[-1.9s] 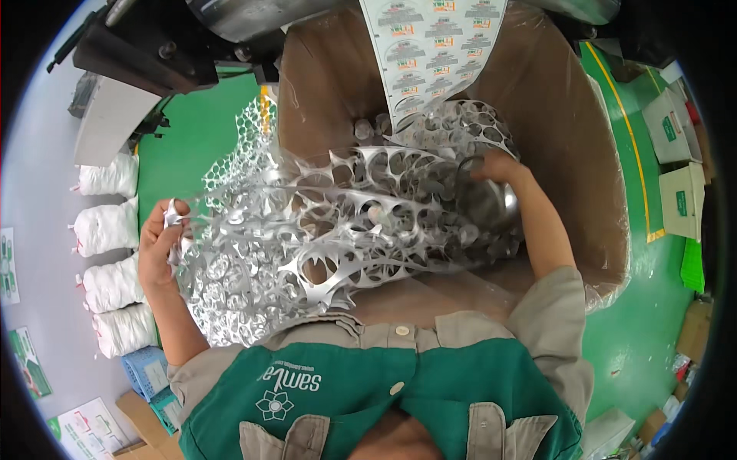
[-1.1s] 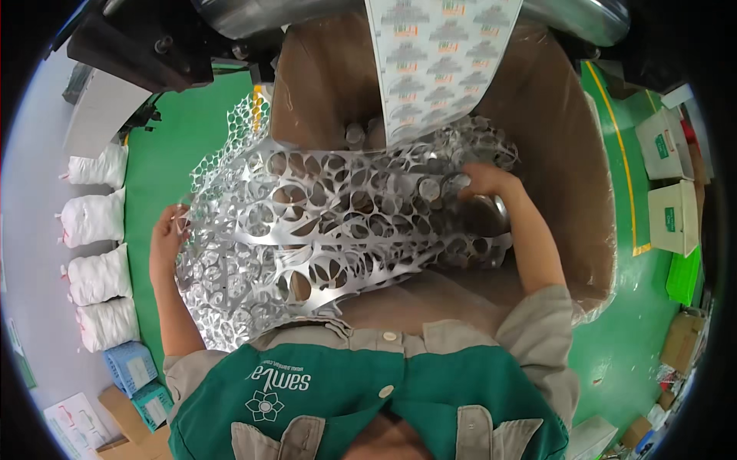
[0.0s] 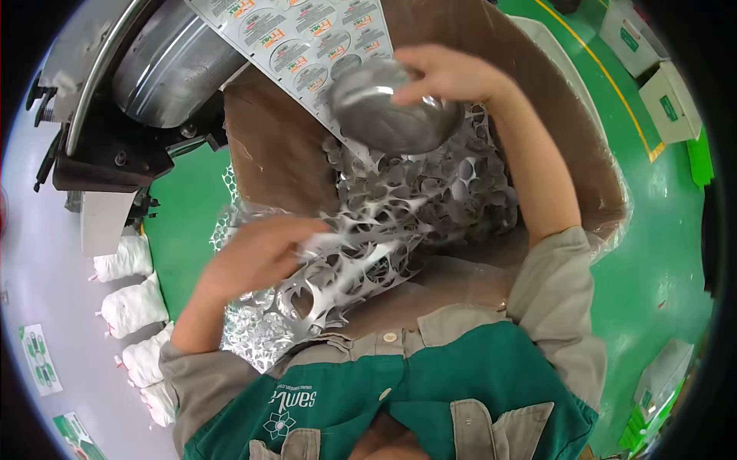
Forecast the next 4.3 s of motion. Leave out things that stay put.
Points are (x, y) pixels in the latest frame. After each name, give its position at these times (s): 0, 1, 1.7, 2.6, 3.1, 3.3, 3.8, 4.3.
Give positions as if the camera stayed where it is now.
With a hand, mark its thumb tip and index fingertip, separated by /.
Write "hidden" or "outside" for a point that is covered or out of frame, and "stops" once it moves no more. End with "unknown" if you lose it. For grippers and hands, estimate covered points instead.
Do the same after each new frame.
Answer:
stainless steel bowl: (391, 107) (380, 192) (319, 159) (404, 202) (374, 122) (332, 101) (460, 178) (406, 166)
perforated silver foil strip: (351, 247) (254, 246) (296, 276) (290, 295) (310, 243) (327, 260) (340, 230) (296, 248)
left hand: (298, 258)/(321, 226) (180, 221)/(186, 207) (257, 321)/(273, 314) (144, 387)/(141, 384) (239, 248)/(209, 197) (305, 252)/(300, 192) (292, 213)/(311, 186) (232, 270)/(247, 252)
right hand: (404, 103)/(390, 80) (406, 134)/(398, 133) (387, 97)/(363, 105) (409, 169)/(416, 149) (379, 123)/(380, 98) (434, 44)/(399, 40) (447, 176)/(444, 158) (411, 148)/(416, 136)

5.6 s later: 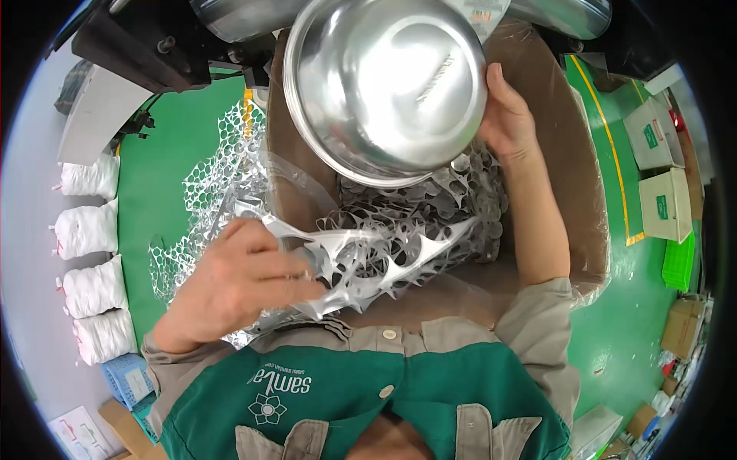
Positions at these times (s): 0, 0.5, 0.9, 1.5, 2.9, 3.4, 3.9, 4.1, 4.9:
stainless steel bowl: (386, 86) (425, 135) (413, 184) (467, 186) (531, 197) (454, 187) (445, 181) (441, 179) (431, 108)
perforated silver foil strip: (351, 253) (317, 235) (266, 243) (269, 278) (265, 216) (271, 217) (299, 213) (303, 209) (315, 220)
left hand: (281, 293)/(313, 287) (168, 217)/(174, 197) (78, 224)/(80, 187) (253, 194)/(232, 117) (237, 56)/(269, 41) (244, 89)/(269, 78) (236, 129)/(258, 122) (230, 121)/(251, 120) (225, 106)/(244, 109)
right hand: (477, 72)/(448, 64) (433, 140)/(436, 112) (457, 149)/(452, 143) (469, 185)/(473, 159) (507, 120)/(489, 116) (477, 174)/(467, 153) (460, 202)/(464, 185) (477, 166)/(462, 145) (507, 108)/(481, 80)

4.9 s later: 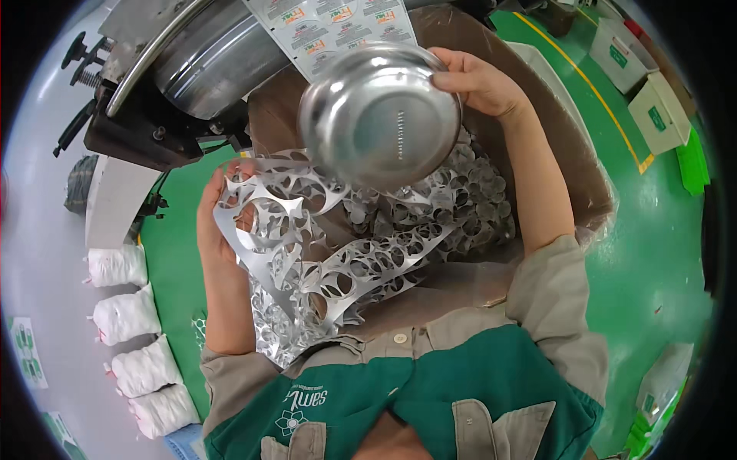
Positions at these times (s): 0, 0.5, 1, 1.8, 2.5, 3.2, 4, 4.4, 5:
stainless steel bowl: (380, 116) (469, 182) (422, 186) (376, 106) (438, 175) (426, 145) (481, 166) (473, 123) (474, 109)
perforated silver foil strip: (311, 236) (315, 224) (288, 264) (350, 250) (347, 246) (361, 251) (335, 248) (378, 250) (371, 223)
left hand: (219, 168)/(234, 167) (179, 200)/(189, 187) (100, 332)/(107, 325) (290, 233)/(316, 207) (315, 235)/(320, 224) (335, 238)/(329, 225) (175, 241)/(169, 246) (412, 212)/(412, 200) (415, 235)/(414, 230)
right hand: (439, 87)/(414, 75) (468, 179)/(467, 166) (406, 156)/(410, 144) (393, 100)/(386, 76) (423, 159)/(414, 140) (418, 141)/(416, 122) (468, 150)/(468, 137) (465, 113)/(468, 94) (468, 106)/(471, 83)

